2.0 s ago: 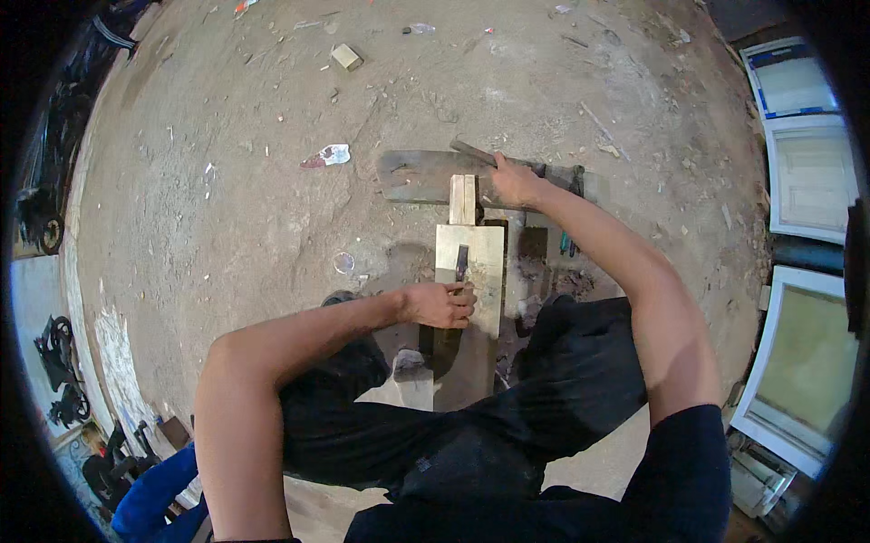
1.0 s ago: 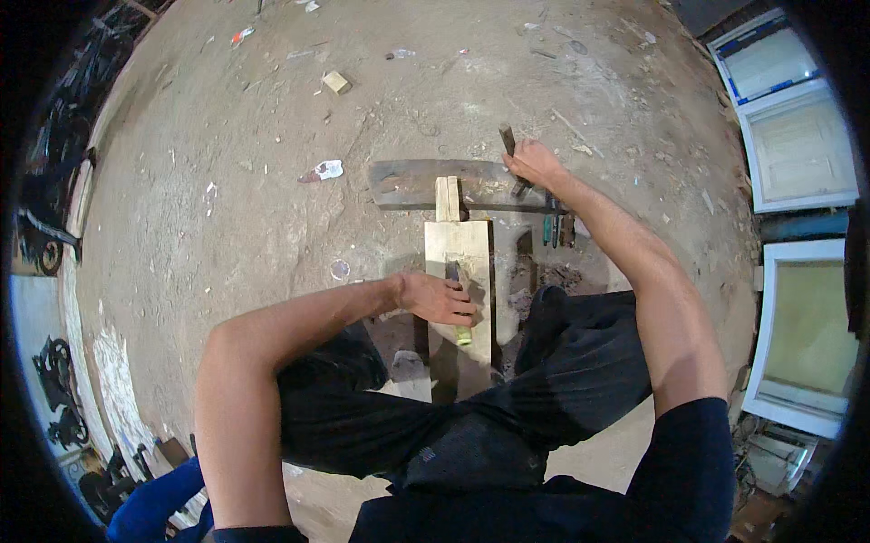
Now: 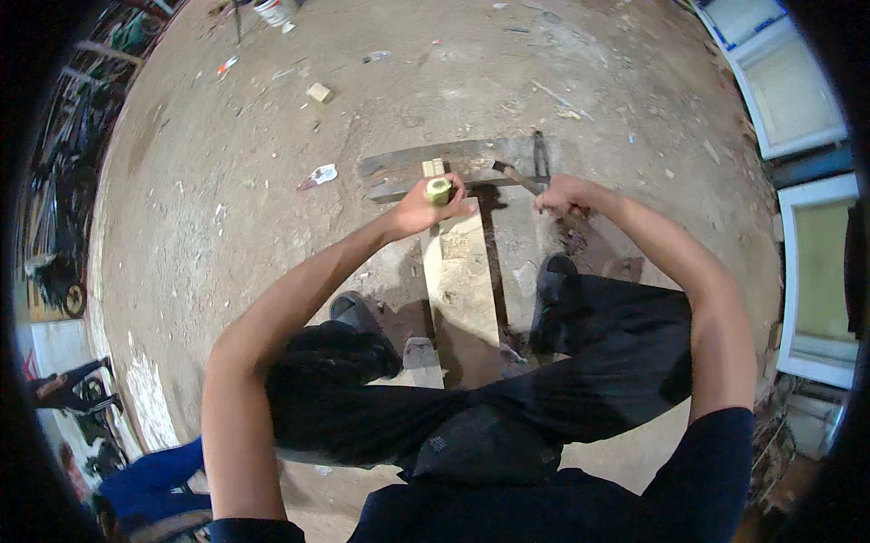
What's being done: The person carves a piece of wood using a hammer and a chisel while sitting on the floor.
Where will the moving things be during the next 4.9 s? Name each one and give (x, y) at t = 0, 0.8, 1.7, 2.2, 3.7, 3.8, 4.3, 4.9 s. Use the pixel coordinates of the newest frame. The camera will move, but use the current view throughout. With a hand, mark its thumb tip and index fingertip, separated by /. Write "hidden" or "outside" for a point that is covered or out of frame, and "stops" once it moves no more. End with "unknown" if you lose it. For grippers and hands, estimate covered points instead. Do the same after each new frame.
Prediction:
hammer with wooden handle: (534, 189) (524, 213) (469, 194) (448, 192) (468, 183) (473, 170) (543, 163) (552, 194)
chisel with yellow-green handle: (436, 205) (457, 217) (467, 233) (454, 232) (467, 224) (469, 213) (469, 220) (458, 217)
left hand: (476, 208)/(457, 205) (488, 211)/(473, 218) (110, 183)/(108, 134) unknown
right hand: (540, 208)/(553, 215) (507, 227)/(520, 227) (465, 223)/(464, 204) (444, 221)/(448, 203) (461, 202)/(467, 188) (467, 188)/(474, 179) (522, 147)/(515, 144) (523, 222)/(530, 203)

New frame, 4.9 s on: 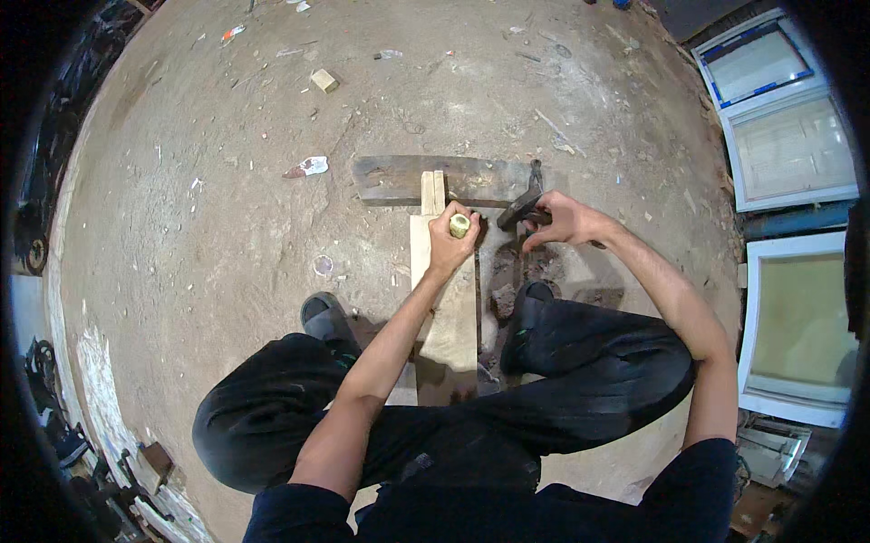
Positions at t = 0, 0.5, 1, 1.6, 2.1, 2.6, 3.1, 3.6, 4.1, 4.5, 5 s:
hammer with wooden handle: (555, 224) (553, 216) (544, 243) (558, 241) (561, 221) (539, 178) (558, 210) stops
chisel with yellow-green handle: (455, 232) (459, 228) (464, 226) (465, 225) (459, 223) (452, 224) (483, 255) (483, 256) (484, 252) (488, 253) (481, 246)
left hand: (476, 215)/(468, 221) (481, 212)/(471, 220) (487, 215)/(476, 217) (489, 214)/(478, 218) (490, 214)/(477, 221) (474, 202)/(463, 216) (513, 244)/(501, 242) (520, 247)/(501, 253) (517, 244)/(501, 241) (515, 257)/(519, 238) (514, 237)/(501, 244)
right hand: (524, 246)/(530, 230) (524, 186)/(522, 209) (542, 161)/(494, 195) (562, 175)/(522, 196) (508, 182)/(519, 191) (503, 153)/(521, 152) (530, 199)/(542, 187) (528, 206)/(538, 195) stops

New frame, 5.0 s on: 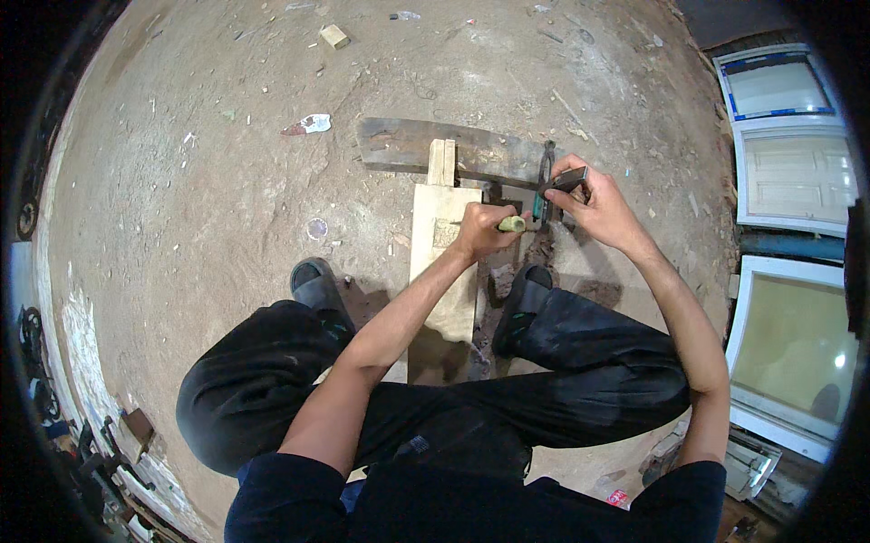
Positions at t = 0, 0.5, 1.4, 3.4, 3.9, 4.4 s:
hammer with wooden handle: (582, 204) (557, 207) (517, 190) (511, 213) (521, 226) (508, 220)
chisel with yellow-green handle: (489, 224) (476, 204) (467, 200) (463, 220) (467, 223) (449, 218)
left hand: (525, 219)/(511, 224) (504, 199)/(497, 202) (491, 188)/(481, 197) unknown
right hand: (552, 195)/(557, 179) (530, 189)/(534, 176) (485, 170)/(500, 159) (476, 206)/(481, 191) (478, 208)/(482, 194) (484, 210)/(488, 193)

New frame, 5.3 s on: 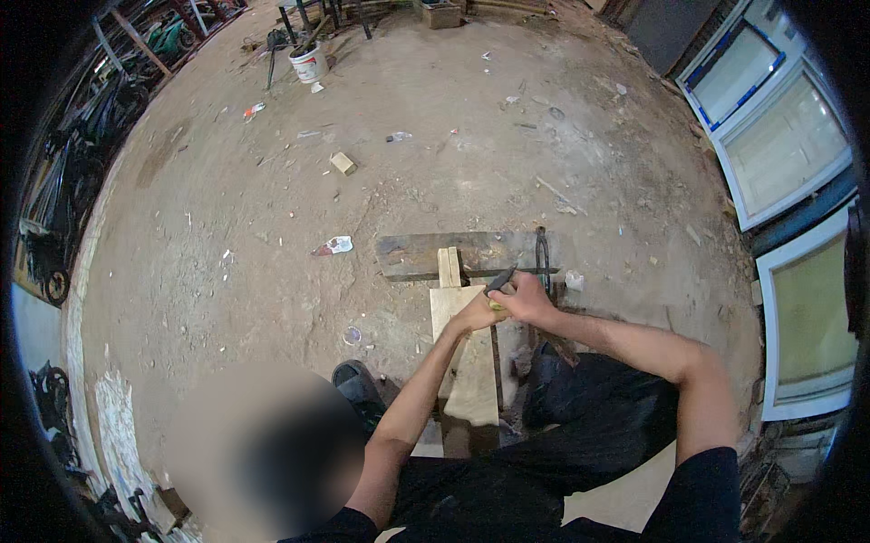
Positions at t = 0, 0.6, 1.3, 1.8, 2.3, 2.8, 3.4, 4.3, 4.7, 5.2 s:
hammer with wooden handle: (530, 315) (521, 299) (522, 290) (526, 294) (535, 303) (549, 292) (556, 269) (510, 250) (496, 281) (494, 261)
chisel with yellow-green handle: (489, 310) (485, 302) (476, 290) (477, 295) (480, 300) (482, 296) (466, 289) (473, 289) (466, 289) (461, 290)
left hand: (515, 315)/(513, 294) (511, 305)/(509, 293) (497, 286)/(493, 288) (501, 288)/(501, 287) (508, 301)/(509, 289) (508, 294)/(501, 298) (485, 277)/(480, 292) (488, 280)/(483, 291) (480, 279)/(478, 290) (478, 277)/(476, 288)
right hand: (492, 295)/(499, 288) (489, 276)/(491, 277) (486, 280)/(487, 275) (489, 284)/(490, 278) (495, 290)/(496, 286) (502, 270)/(501, 265) (511, 240)/(518, 242) (484, 217)/(494, 227) (462, 251)/(481, 248) (460, 240)/(474, 241)

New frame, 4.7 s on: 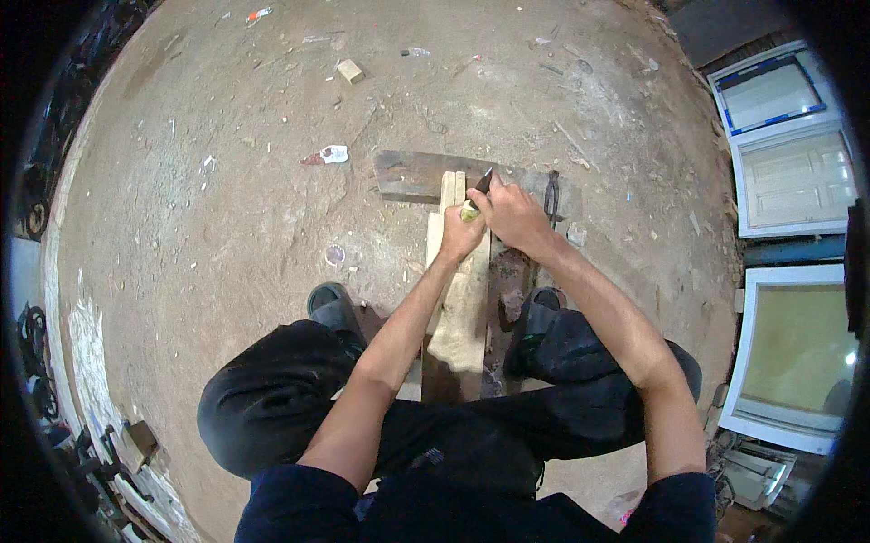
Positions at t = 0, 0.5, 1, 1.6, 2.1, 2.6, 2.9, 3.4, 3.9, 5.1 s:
hammer with wooden handle: (507, 216) (509, 194) (519, 186) (526, 195) (504, 210) (508, 196) (528, 201) (521, 204) (517, 234) (574, 179)
right hand: (476, 176)/(495, 177) (476, 163)/(488, 168) (493, 157)/(503, 176) (499, 162)/(509, 162) (477, 175)/(496, 181) (483, 170)/(497, 179) (492, 178)/(503, 187) (494, 176)/(506, 186) (550, 157)/(492, 165) (539, 199)/(534, 188)

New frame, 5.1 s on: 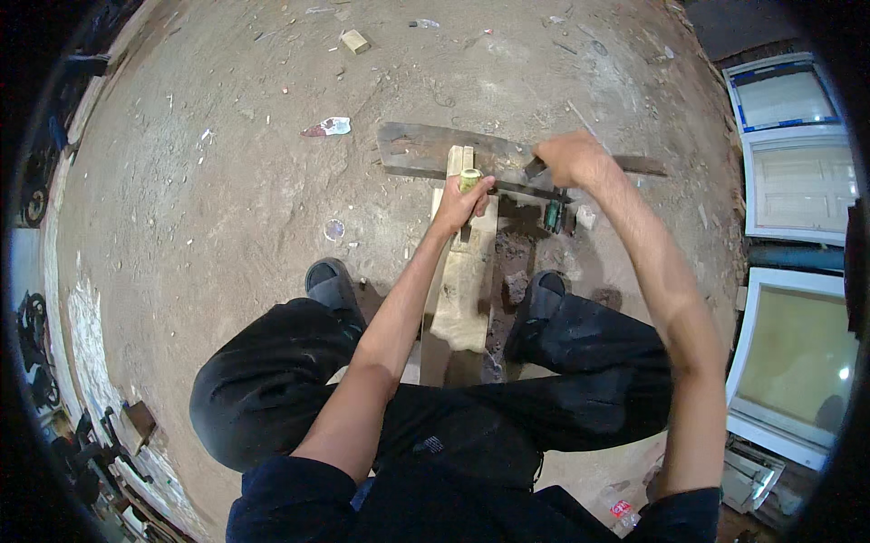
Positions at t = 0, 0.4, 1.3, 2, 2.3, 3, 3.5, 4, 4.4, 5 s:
hammer with wooden handle: (593, 163) (527, 205) (512, 194) (520, 196) (516, 196) (587, 205) (581, 155) (572, 156) (575, 158) (562, 160)
chisel with yellow-green handle: (468, 201) (446, 210) (452, 196) (452, 200) (453, 198) (486, 197) (486, 201) (479, 203) (483, 204) (463, 184)
left hand: (492, 178)/(483, 197) (438, 179)/(451, 198) (461, 182)/(465, 199) (463, 184)/(467, 204) (463, 181)/(467, 200) (516, 193)/(504, 202) (512, 200)/(502, 207) (507, 195)/(497, 206) (511, 200)/(504, 208) (470, 158)/(477, 164)
right hand: (556, 180)/(551, 168) (510, 202)/(513, 202) (501, 195)/(499, 188) (513, 198)/(514, 190) (509, 193)/(510, 191) (598, 231)/(606, 237) (578, 189)/(582, 196) (572, 185)/(576, 191) (574, 188)/(575, 186) (573, 190)/(581, 193)

